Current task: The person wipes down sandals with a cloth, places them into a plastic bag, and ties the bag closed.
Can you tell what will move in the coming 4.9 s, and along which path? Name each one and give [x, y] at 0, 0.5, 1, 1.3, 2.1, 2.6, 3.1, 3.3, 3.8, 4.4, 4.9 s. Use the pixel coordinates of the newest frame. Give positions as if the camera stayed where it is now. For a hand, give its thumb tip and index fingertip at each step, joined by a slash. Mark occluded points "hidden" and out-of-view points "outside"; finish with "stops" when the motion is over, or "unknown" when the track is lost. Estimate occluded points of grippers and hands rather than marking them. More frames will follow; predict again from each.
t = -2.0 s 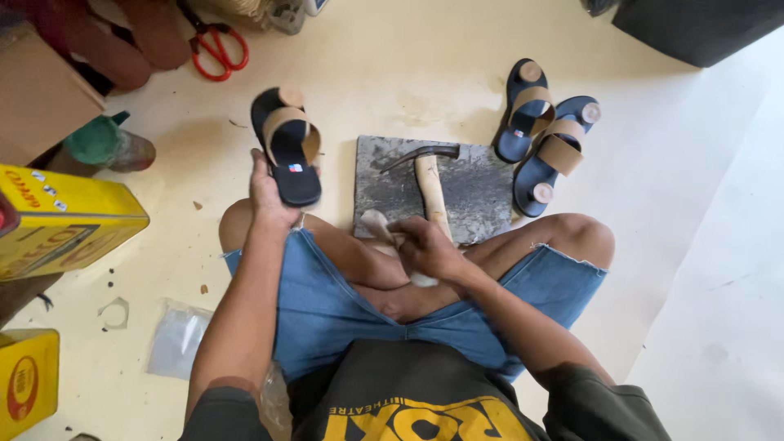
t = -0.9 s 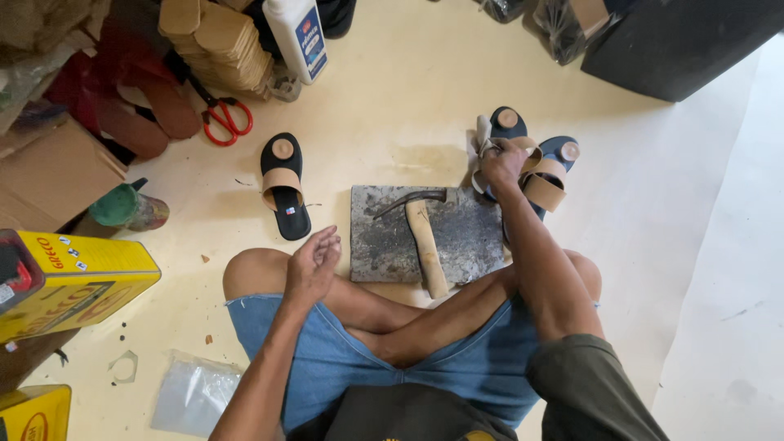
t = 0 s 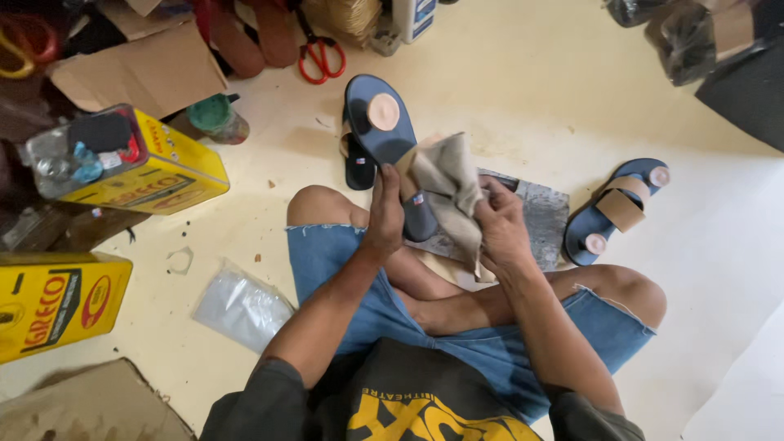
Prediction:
black sandal with tan strap and round toe knob: [390, 157] [394, 176] [388, 184] [356, 181] [406, 233] [400, 297] [400, 229] [374, 197] [443, 216] [412, 195] [426, 204]
off-white wiping cloth: [451, 194] [404, 158] [402, 216] [374, 301] [420, 224] [420, 259] [445, 207] [469, 240] [442, 204] [417, 227] [424, 183]
left hand: [392, 163]/[389, 141] [380, 173]/[385, 177] [369, 175]/[387, 181] [325, 172]/[352, 175] [385, 243]/[394, 255] [396, 299]/[408, 291] [380, 246]/[396, 231] [374, 214]/[382, 198] [442, 216]/[423, 204] [388, 190]/[404, 190] [419, 193]/[413, 187]
right hand: [465, 197]/[461, 191] [416, 201]/[411, 197] [399, 223]/[385, 198] [403, 281]/[389, 277] [454, 239]/[438, 231] [453, 255]/[427, 259] [455, 233]/[443, 206] [476, 260]/[454, 234] [434, 230]/[434, 218] [422, 256]/[410, 235] [429, 227]/[423, 209]

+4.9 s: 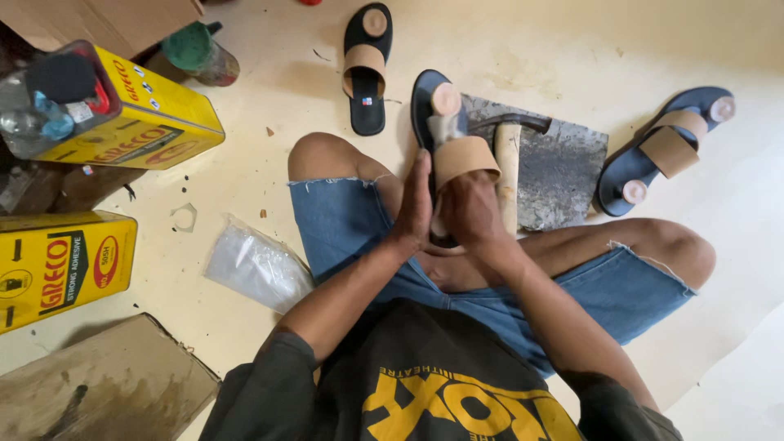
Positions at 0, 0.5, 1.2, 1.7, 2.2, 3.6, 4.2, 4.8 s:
black sandal with tan strap and round toe knob: [447, 157] [385, 124] [381, 133] [373, 112] [399, 149] [349, 192] [354, 187] [358, 206]
off-white wiping cloth: [443, 129] [402, 180] [394, 166] [481, 204] [480, 179] [306, 210] [297, 180] [357, 222]
left hand: [437, 143]/[430, 133] [365, 114]/[392, 114] [363, 129]/[371, 125] [324, 117]/[370, 105] [403, 156]/[415, 150] [312, 226]/[320, 195] [290, 217]/[317, 191] [402, 268]/[383, 247]
right hand: [448, 181]/[441, 160] [410, 205]/[394, 184] [385, 236]/[390, 180] [494, 213]/[464, 194] [500, 189]/[466, 172] [325, 222]/[307, 207] [309, 213]/[298, 197] [369, 219]/[358, 205]

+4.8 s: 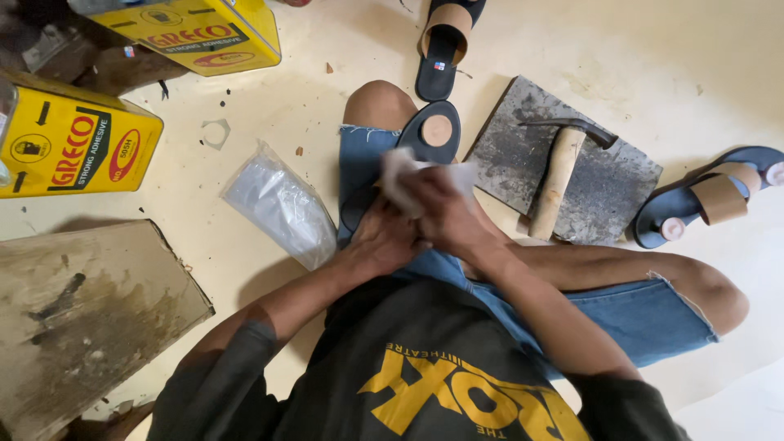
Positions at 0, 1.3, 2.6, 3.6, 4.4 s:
black sandal with tan strap and round toe knob: [446, 34] [446, 34] [458, 17] [376, 157] [384, 161]
black sandal with tan strap and round toe knob: [407, 169] [399, 158] [501, 111] stops
off-white wiping cloth: [416, 180] [452, 101] [580, 154] [327, 132] [363, 153]
left hand: [439, 240]/[424, 215] [413, 128]/[435, 108] [491, 43]/[459, 37] [333, 170]/[349, 141] [419, 210]/[399, 192]
right hand: [430, 180]/[422, 164] [444, 141]/[450, 108] [612, 155]/[612, 132] [326, 168]/[315, 134] [368, 181]/[336, 164]

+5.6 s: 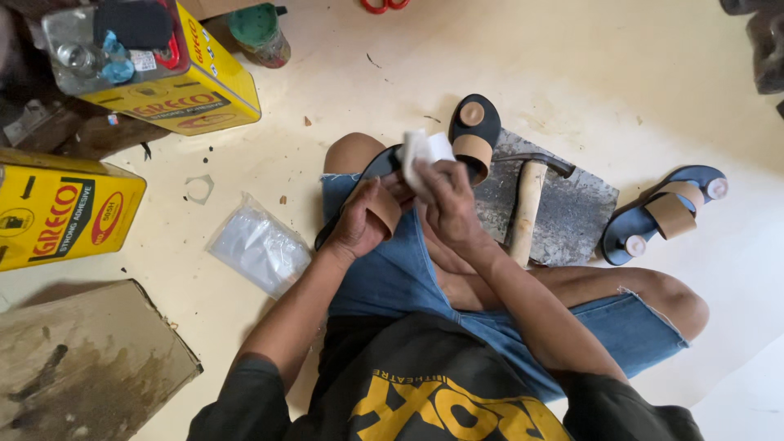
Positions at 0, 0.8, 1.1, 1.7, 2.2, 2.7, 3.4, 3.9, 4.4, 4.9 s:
black sandal with tan strap and round toe knob: [368, 196] [447, 104] [444, 101] [373, 78] stops
black sandal with tan strap and round toe knob: [473, 145] [473, 145] [472, 149] [426, 91] stops
off-white wiping cloth: [424, 159] [498, 209] [490, 221] stops
pack of clear plastic bags: [258, 246] [258, 246] [258, 246] [258, 246] [266, 255] [323, 253] [334, 242] [333, 240] [338, 236] [339, 233]
left hand: [375, 171]/[417, 164] [428, 86]/[438, 99] [452, 82]/[440, 93] [345, 90]/[338, 77] [323, 306]/[296, 277] [308, 258]/[302, 254] [379, 295]/[319, 236] [368, 284]/[322, 242] [371, 298]/[311, 246] [362, 272]/[314, 223]
right hand: [434, 185]/[428, 153] [519, 206]/[522, 182] [471, 177]/[474, 152] [448, 144]/[452, 122] [430, 206]/[426, 200] [345, 315]/[349, 235] [367, 268]/[377, 271] [364, 261]/[365, 266] [376, 267]/[378, 260] [396, 253]/[395, 229]

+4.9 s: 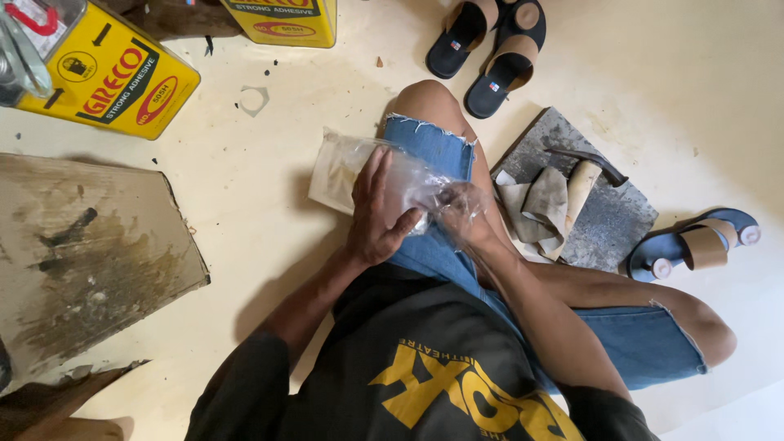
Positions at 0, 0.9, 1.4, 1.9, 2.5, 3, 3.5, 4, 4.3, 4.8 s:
pack of clear plastic bags: [380, 184] [382, 186] [380, 191] [387, 196] [389, 202] [394, 199] [392, 198] [396, 199] [391, 200] [373, 194]
single clear plastic bag: hidden hidden hidden hidden hidden hidden hidden [496, 244] [485, 240] [514, 240]
left hand: [423, 212]/[390, 150] [396, 186]/[396, 144] [411, 177]/[420, 150] [403, 168]/[419, 147] [460, 210]/[470, 177] [508, 314]/[524, 238] [500, 296]/[510, 220] [483, 259]/[504, 223] [469, 249]/[493, 218] [424, 210]/[449, 195]
right hand: [431, 217]/[434, 195] [410, 202]/[419, 210] [423, 210]/[443, 218] [423, 218]/[437, 224] [443, 237]/[451, 240] [452, 245]/[456, 249] [459, 245]/[461, 259] [514, 239]/[508, 273] [489, 248]/[497, 257] [568, 254]/[556, 271]

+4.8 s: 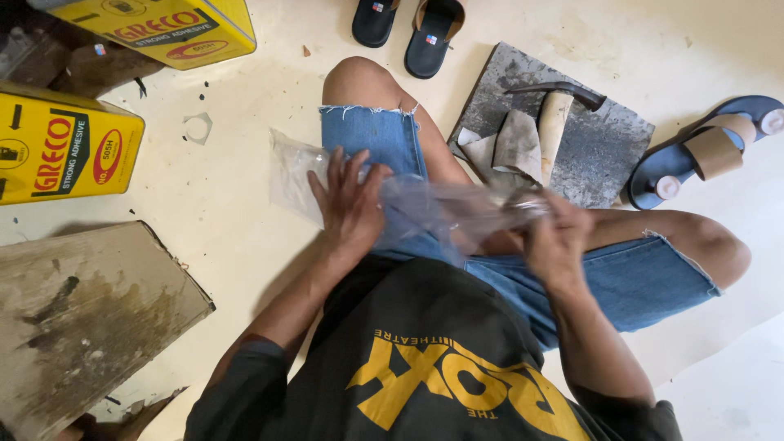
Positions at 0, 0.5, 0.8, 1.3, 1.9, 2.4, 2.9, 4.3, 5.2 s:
black sandal with tan strap and round toe knob: [436, 27] [436, 27] [436, 27] [436, 27] [436, 27] [436, 27] [436, 27] [436, 27] outside
pack of clear plastic bags: [331, 190] [263, 171] stops
single clear plastic bag: [459, 211] [524, 134] [568, 158] [551, 126] [457, 137] [436, 128] [400, 124] [348, 80] [284, 55]
left hand: [372, 198]/[390, 177] [418, 220]/[401, 134] [533, 183]/[540, 77] [491, 129]/[479, 120] [386, 73]/[387, 72] [362, 126]/[359, 111] [284, 129]/[289, 124] [304, 130]/[329, 101] [235, 54]/outside
right hand: [519, 212]/[510, 233] [588, 147]/[597, 148] [604, 150]/[614, 175] [615, 84]/[616, 77] [558, 96]/[553, 88] [543, 79]/[538, 81] [556, 68]/[507, 68] [428, 29]/[459, 56] [519, 17]/[509, 3]

